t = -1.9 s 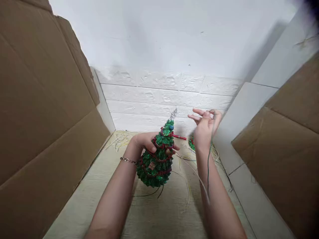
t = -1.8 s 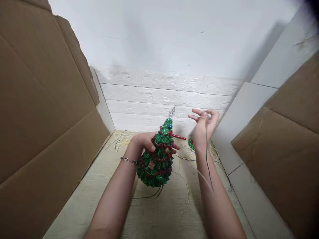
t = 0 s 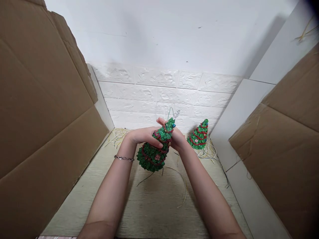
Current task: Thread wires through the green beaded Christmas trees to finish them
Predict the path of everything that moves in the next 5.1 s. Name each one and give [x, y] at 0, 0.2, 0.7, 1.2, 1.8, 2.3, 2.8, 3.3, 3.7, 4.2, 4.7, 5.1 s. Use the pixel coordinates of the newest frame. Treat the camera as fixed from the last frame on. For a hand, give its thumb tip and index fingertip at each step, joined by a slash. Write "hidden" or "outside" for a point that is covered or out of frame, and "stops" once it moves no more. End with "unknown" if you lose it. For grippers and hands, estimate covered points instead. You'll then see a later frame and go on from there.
large green Christmas tree with silver star: [157, 148] [156, 148] [155, 145] [160, 154] [177, 149] [172, 140] [165, 144] [166, 147] [166, 150] [160, 141] stops
thin green wire: [171, 112] [167, 112] [197, 124] [168, 114] [185, 119] [183, 115] [179, 116] [179, 112] [190, 119] [174, 119] [175, 125] [175, 125]
left hand: [162, 149]/[170, 142] [162, 150]/[169, 144] [161, 147]/[165, 142] [157, 158]/[181, 143] [168, 144]/[182, 137] [183, 134]/[181, 129] [170, 136]/[177, 131] [172, 141]/[178, 135] [173, 146]/[176, 142] [168, 137]/[169, 131] [168, 139]/[170, 133] [169, 139]/[171, 133]
right hand: [160, 122]/[156, 121] [165, 120]/[162, 121] [204, 106]/[199, 110] [172, 134]/[161, 129] [174, 124]/[180, 131] [175, 115]/[176, 119] [180, 116]/[179, 118] [174, 119]/[174, 119] [200, 107]/[196, 109] [176, 121]/[174, 126] [176, 125]/[180, 133] [176, 125]/[179, 132]

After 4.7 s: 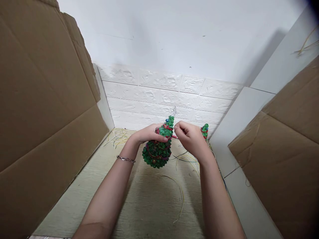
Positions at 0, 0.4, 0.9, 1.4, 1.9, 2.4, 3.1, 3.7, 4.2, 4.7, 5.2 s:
large green Christmas tree with silver star: [159, 144] [159, 144] [162, 138] [163, 135] [162, 138] [162, 135] [160, 136] [161, 136] [163, 137] stops
thin green wire: [175, 127] [175, 127] [176, 122] [181, 122] [178, 125] [177, 124] [177, 121] [178, 120] [177, 123] [177, 125] [181, 124]
left hand: [168, 141]/[169, 136] [169, 142]/[171, 135] [173, 134]/[171, 126] [175, 134]/[171, 125] [174, 137]/[170, 128] [172, 131]/[169, 123] [172, 134]/[169, 127] [172, 131]/[170, 125] [174, 135]/[171, 127] [174, 137]/[171, 128] [174, 137]/[169, 130]
right hand: [177, 128]/[180, 136] [177, 127]/[179, 135] [175, 122]/[171, 123] [184, 123]/[180, 111] [180, 123]/[176, 113] [173, 126]/[174, 116] [179, 121]/[179, 125] [175, 123]/[176, 120] [178, 123]/[175, 123] [179, 125]/[177, 126] [185, 126]/[181, 126]

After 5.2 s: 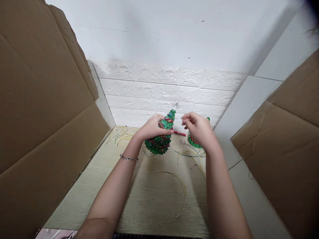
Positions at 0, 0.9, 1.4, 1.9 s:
right hand: [185, 120]/[181, 121] [184, 119]/[183, 117] [180, 115]/[179, 114] [175, 118]/[174, 122]

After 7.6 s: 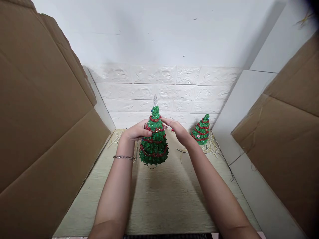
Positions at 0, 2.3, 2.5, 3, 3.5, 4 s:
large green Christmas tree with silver star: [154, 138] [146, 146] [145, 146] [158, 130] [159, 127] [158, 127]
thin pale yellow wire: hidden [163, 130] [161, 132] [169, 126] stops
left hand: [152, 135]/[166, 126] [132, 139]/[159, 122] [129, 142]/[159, 123] [158, 124]/[163, 119] [162, 121]/[162, 119] [163, 120]/[162, 119]
right hand: [165, 121]/[154, 118] [162, 129]/[160, 132] [159, 132]/[155, 134] [165, 125]/[164, 128] stops

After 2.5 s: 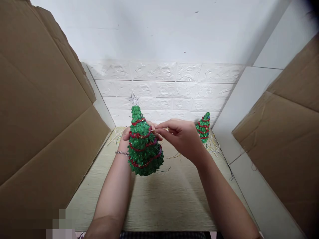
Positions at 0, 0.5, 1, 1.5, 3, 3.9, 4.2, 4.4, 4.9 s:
large green Christmas tree with silver star: [143, 144] [157, 128] [158, 125] [157, 125] [156, 121] [157, 125] [156, 125] [155, 126] [158, 127]
thin pale yellow wire: [157, 130] [167, 124] [168, 123] [167, 123] [168, 121] [169, 121] [169, 121] [168, 123] [168, 125]
left hand: [127, 139]/[157, 121] [156, 122]/[162, 117] [161, 119]/[161, 117] [162, 118]/[161, 117] [162, 114]/[160, 112] [164, 120]/[162, 116] [164, 121]/[161, 116] [163, 122]/[161, 117] [161, 123]/[162, 120]
right hand: [156, 130]/[153, 132] [163, 123]/[163, 126] [166, 122]/[164, 126] [164, 122]/[163, 126] [166, 126]/[165, 118] [175, 117]/[170, 121] [176, 119]/[169, 122] [174, 121]/[168, 125] [166, 124]/[164, 128]

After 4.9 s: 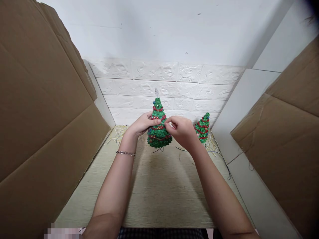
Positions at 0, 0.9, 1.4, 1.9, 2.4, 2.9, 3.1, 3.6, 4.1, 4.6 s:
large green Christmas tree with silver star: [159, 125] [159, 125] [159, 125] [158, 124] [159, 126] [154, 120] [154, 119] [154, 116] [155, 114] [137, 107]
left hand: [163, 122]/[163, 118] [165, 121]/[164, 117] [165, 121]/[164, 117] [163, 120]/[162, 116] [165, 122]/[164, 118] [154, 109]/[152, 103] [151, 109]/[151, 104] [149, 105]/[150, 104] [157, 108]/[152, 105] [145, 101]/[132, 91]
right hand: [167, 123]/[164, 127] [166, 123]/[164, 122] [166, 123]/[164, 121] [167, 123]/[167, 126] [163, 123]/[176, 131] [161, 131]/[159, 121] [158, 132]/[161, 120] [155, 130]/[166, 114] [154, 128]/[166, 113] [167, 118]/[167, 110]

